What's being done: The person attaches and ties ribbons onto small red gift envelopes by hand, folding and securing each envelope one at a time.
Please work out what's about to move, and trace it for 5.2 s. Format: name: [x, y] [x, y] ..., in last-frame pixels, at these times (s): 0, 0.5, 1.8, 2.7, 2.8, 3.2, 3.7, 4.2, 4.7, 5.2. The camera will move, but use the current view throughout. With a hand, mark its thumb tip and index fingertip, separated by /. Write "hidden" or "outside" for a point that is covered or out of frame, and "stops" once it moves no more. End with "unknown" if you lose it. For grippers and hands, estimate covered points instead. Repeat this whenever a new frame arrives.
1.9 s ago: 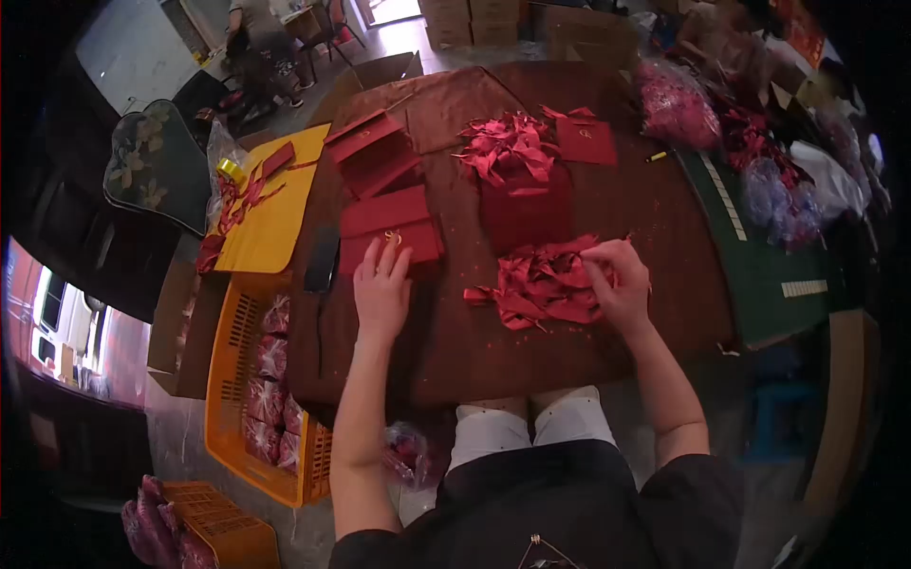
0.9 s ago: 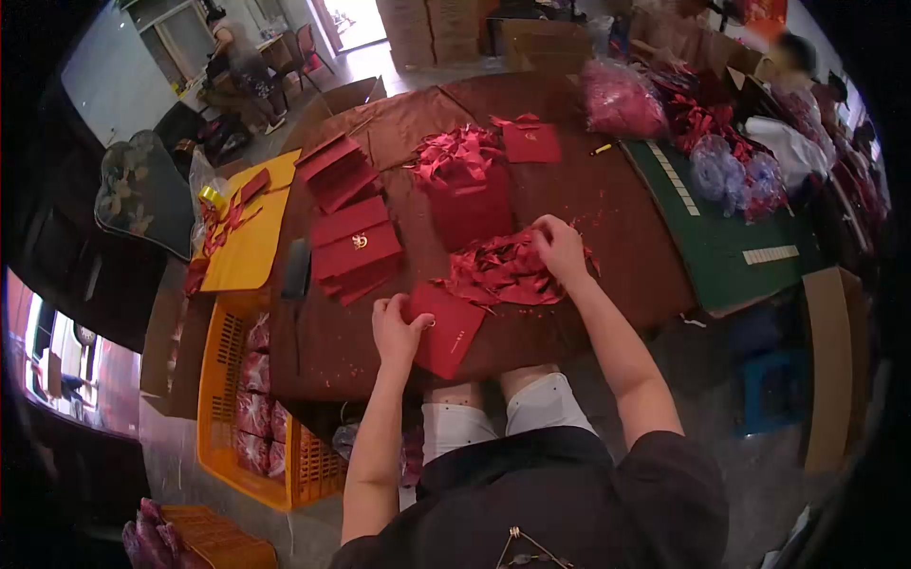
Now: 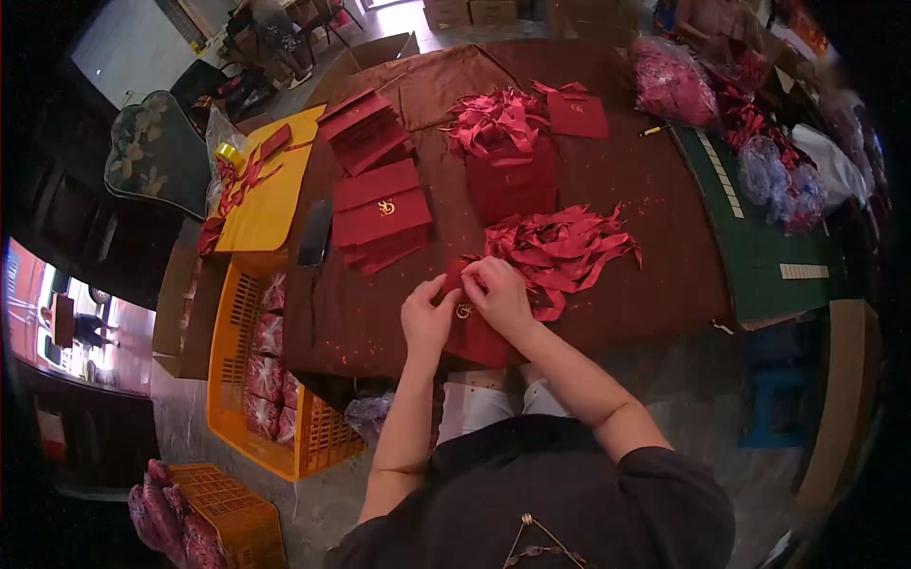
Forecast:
red gift envelope with gold logo: [475, 324] [484, 322] [484, 299] [484, 344] [480, 343] [481, 332] [487, 344] [485, 346] [490, 323] [484, 322]
red satin ribbon: [542, 303] [548, 306] [547, 311] [508, 331] [498, 321] [498, 327] [493, 336] [496, 322] [450, 290] [476, 298]
left hand: [457, 291]/[444, 277] [459, 300]/[451, 285] [465, 332]/[457, 301] [447, 323]/[448, 313] [434, 321]/[436, 313] [428, 310]/[434, 304] [446, 326]/[454, 305] [450, 324]/[453, 316] [382, 293]/[387, 288] [468, 337]/[436, 316]
right hand: [467, 281]/[470, 274] [469, 296]/[474, 291] [474, 312]/[478, 306] [486, 295]/[487, 275] [485, 299]/[489, 292] [491, 287]/[491, 284] [489, 294]/[494, 287] [492, 297]/[495, 291] [498, 277]/[502, 274] [550, 264]/[561, 272]

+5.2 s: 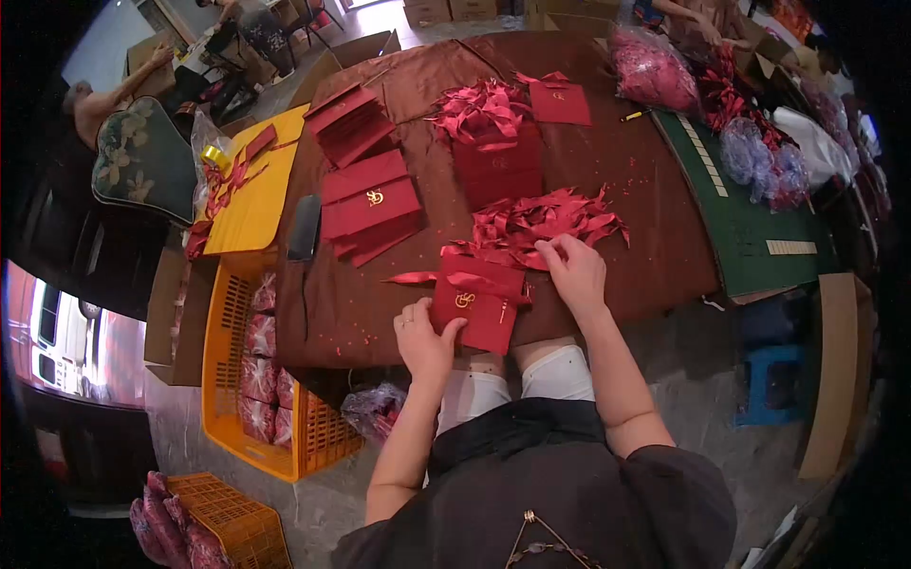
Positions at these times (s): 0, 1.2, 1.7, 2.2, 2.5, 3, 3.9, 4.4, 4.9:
red gift envelope with gold logo: [477, 304] [478, 303] [477, 294] [483, 292] [481, 285] [481, 285] [483, 281] [468, 257] [491, 270]
red satin ribbon: [468, 282] [462, 258] [457, 276] [457, 281] [453, 275] [454, 276] [455, 273] [451, 274] [479, 288]
left hand: [462, 321]/[429, 302] [436, 325]/[428, 312] [440, 321]/[432, 314] [445, 324]/[436, 310] [446, 325]/[438, 315] [448, 325]/[442, 309] [455, 322]/[450, 309] [455, 320]/[456, 302] [464, 325]/[464, 322]
right hand: [539, 243]/[551, 251] [549, 249]/[545, 223] [469, 317]/[456, 306] [454, 327]/[454, 316] [458, 319]/[459, 311] [459, 324]/[460, 314] [465, 320]/[467, 313] [476, 309]/[476, 298] [481, 329]/[486, 315]

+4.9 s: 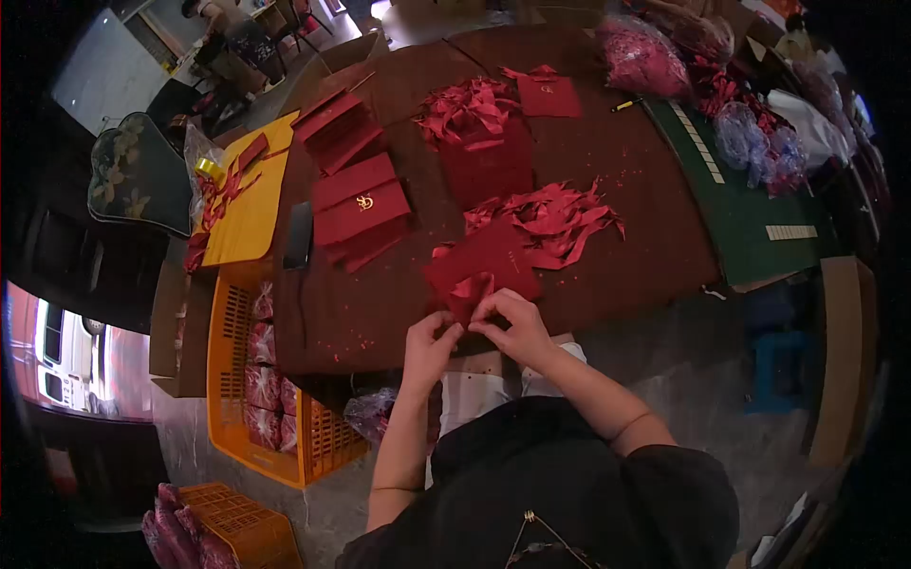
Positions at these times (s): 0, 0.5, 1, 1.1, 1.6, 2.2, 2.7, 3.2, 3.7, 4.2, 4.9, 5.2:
red gift envelope with gold logo: [483, 270] [474, 286] [488, 294] [479, 302] [512, 316] [492, 325] [486, 322] [482, 323] [492, 333] [493, 333] [499, 303] [502, 309]
red satin ribbon: [471, 289] [456, 282] [429, 301] [420, 300] [453, 288] [443, 295] [433, 299] [435, 303] [440, 316] [439, 300] [445, 287] [441, 282]
red satin ribbon: hidden hidden hidden hidden hidden [611, 217] [567, 265] [552, 292] [552, 296] [510, 333] [481, 292] [485, 296]
left hand: [459, 327]/[458, 323] [446, 328]/[447, 315] [383, 336]/[373, 326] [424, 341]/[412, 324] [473, 309]/[462, 299] [464, 311]/[450, 303] [457, 312]/[451, 298] [462, 315]/[452, 300] [475, 325]/[459, 305] [460, 317]/[461, 306] [414, 307]/[387, 294] [473, 330]/[450, 320]
right hand: [475, 331]/[479, 316] [504, 328]/[496, 324] [522, 303]/[525, 299] [515, 299]/[521, 293] [524, 290]/[526, 290] [638, 212]/[641, 208] [497, 288]/[493, 281] [472, 307]/[473, 301] [474, 312]/[473, 305] [485, 298]/[483, 285] [493, 264]/[499, 263] [564, 236]/[568, 237]

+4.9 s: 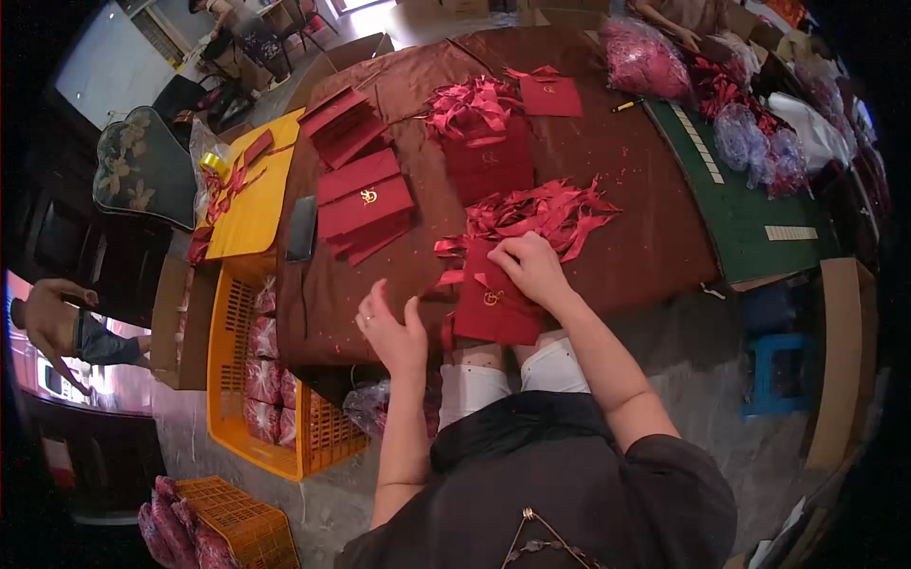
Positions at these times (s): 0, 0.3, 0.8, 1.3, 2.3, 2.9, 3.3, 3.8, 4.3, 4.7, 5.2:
red gift envelope with gold logo: [498, 296] [501, 302] [503, 298] [512, 296] [513, 288] [492, 288] [492, 300] [537, 307] [587, 76] [552, 89] [540, 88]
red satin ribbon: [446, 279] [442, 274] [446, 271] [450, 271] [453, 270] [424, 292] [440, 292] hidden hidden hidden hidden
red satin ribbon: [481, 284] [485, 289] [504, 291] [486, 280] [490, 280] [459, 285] [467, 297] [462, 322] [586, 20] [569, 36] [550, 55]
left hand: [415, 298]/[389, 284] [472, 323]/[450, 312] [467, 318]/[452, 306] [485, 332]/[458, 316] [475, 323]/[466, 312] [472, 329]/[468, 315] [466, 336]/[465, 327] [396, 328]/[395, 325] [412, 322]/[409, 313] [428, 318]/[425, 311] [427, 318]/[423, 313]
right hand: [493, 257]/[499, 256] [563, 230]/[567, 231] [551, 275]/[558, 272] [490, 313]/[489, 304] [485, 318]/[484, 311] [484, 320]/[487, 311] [492, 313]/[501, 289] [530, 258]/[529, 255] [618, 86]/[612, 77] [561, 77]/[560, 77] [565, 82]/[569, 78]

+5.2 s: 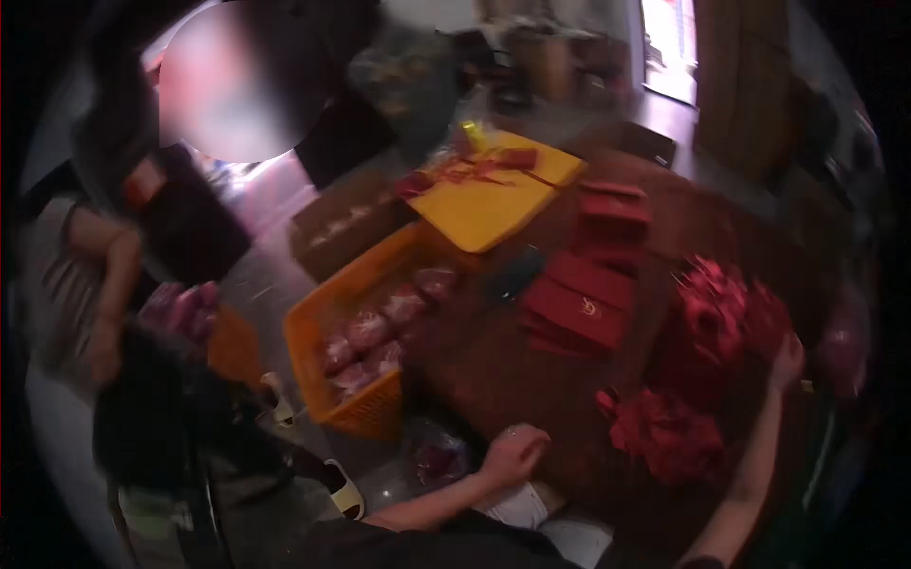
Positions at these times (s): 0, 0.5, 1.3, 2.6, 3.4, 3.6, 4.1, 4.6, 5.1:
red satin ribbon: [795, 311] [772, 311] stops
red gift envelope with gold logo: [581, 299] [581, 299] [595, 328] [575, 459] [576, 469] [581, 468] [581, 468] [581, 475] [576, 477]
red satin ribbon: hidden hidden hidden [711, 473] [728, 464] [721, 492] [660, 514] stops
left hand: [541, 444]/[543, 438] [563, 370]/[564, 359] [604, 397]/[612, 385] [581, 452]/[586, 440] [575, 453]/[579, 438] [578, 453]/[578, 439] [577, 459]/[581, 441] [577, 471]/[582, 453] [571, 481]/[579, 461]
right hand: [786, 334]/[791, 332] outside/[742, 566] unknown

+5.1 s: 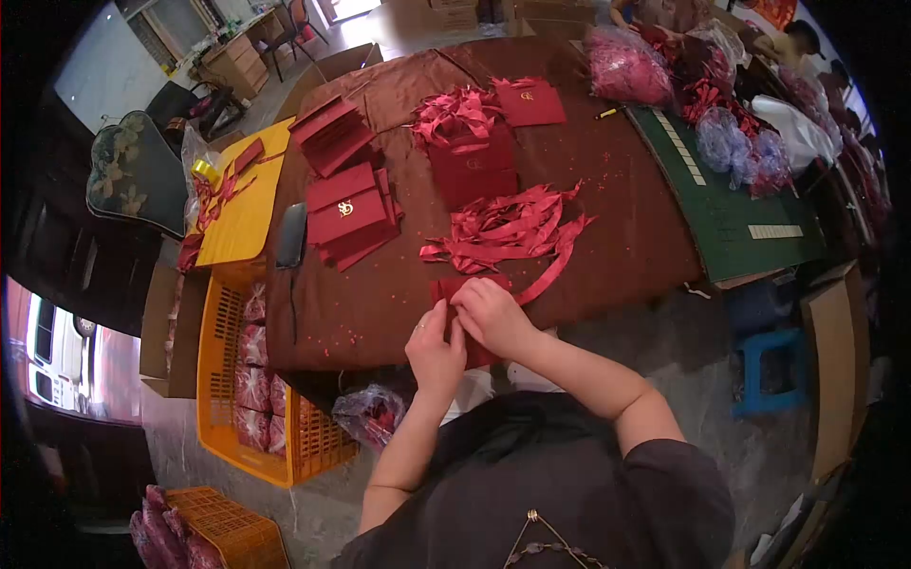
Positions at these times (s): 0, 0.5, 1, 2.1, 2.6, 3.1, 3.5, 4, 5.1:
red gift envelope with gold logo: [474, 320] [471, 314] [476, 314] [484, 323] [486, 309] [487, 311] [487, 309] [485, 312] [485, 300]
red satin ribbon: [549, 275] [550, 277] [548, 278] [564, 277] [458, 281] [483, 285] [485, 286] [450, 289] [452, 293]
left hand: [455, 319]/[444, 300] [461, 325]/[446, 303] [459, 326]/[440, 305] [437, 309]/[441, 303] [431, 302]/[404, 291] [472, 326]/[440, 314] [472, 326]/[440, 315] [469, 326]/[441, 323] [455, 334]/[446, 327]
right hand: [461, 311]/[459, 302] [461, 311]/[460, 302] [465, 316]/[459, 300] [470, 290]/[472, 285] [475, 266]/[480, 257] [541, 279]/[571, 284] [552, 282]/[568, 272] [499, 294]/[498, 281] [469, 328]/[466, 318]

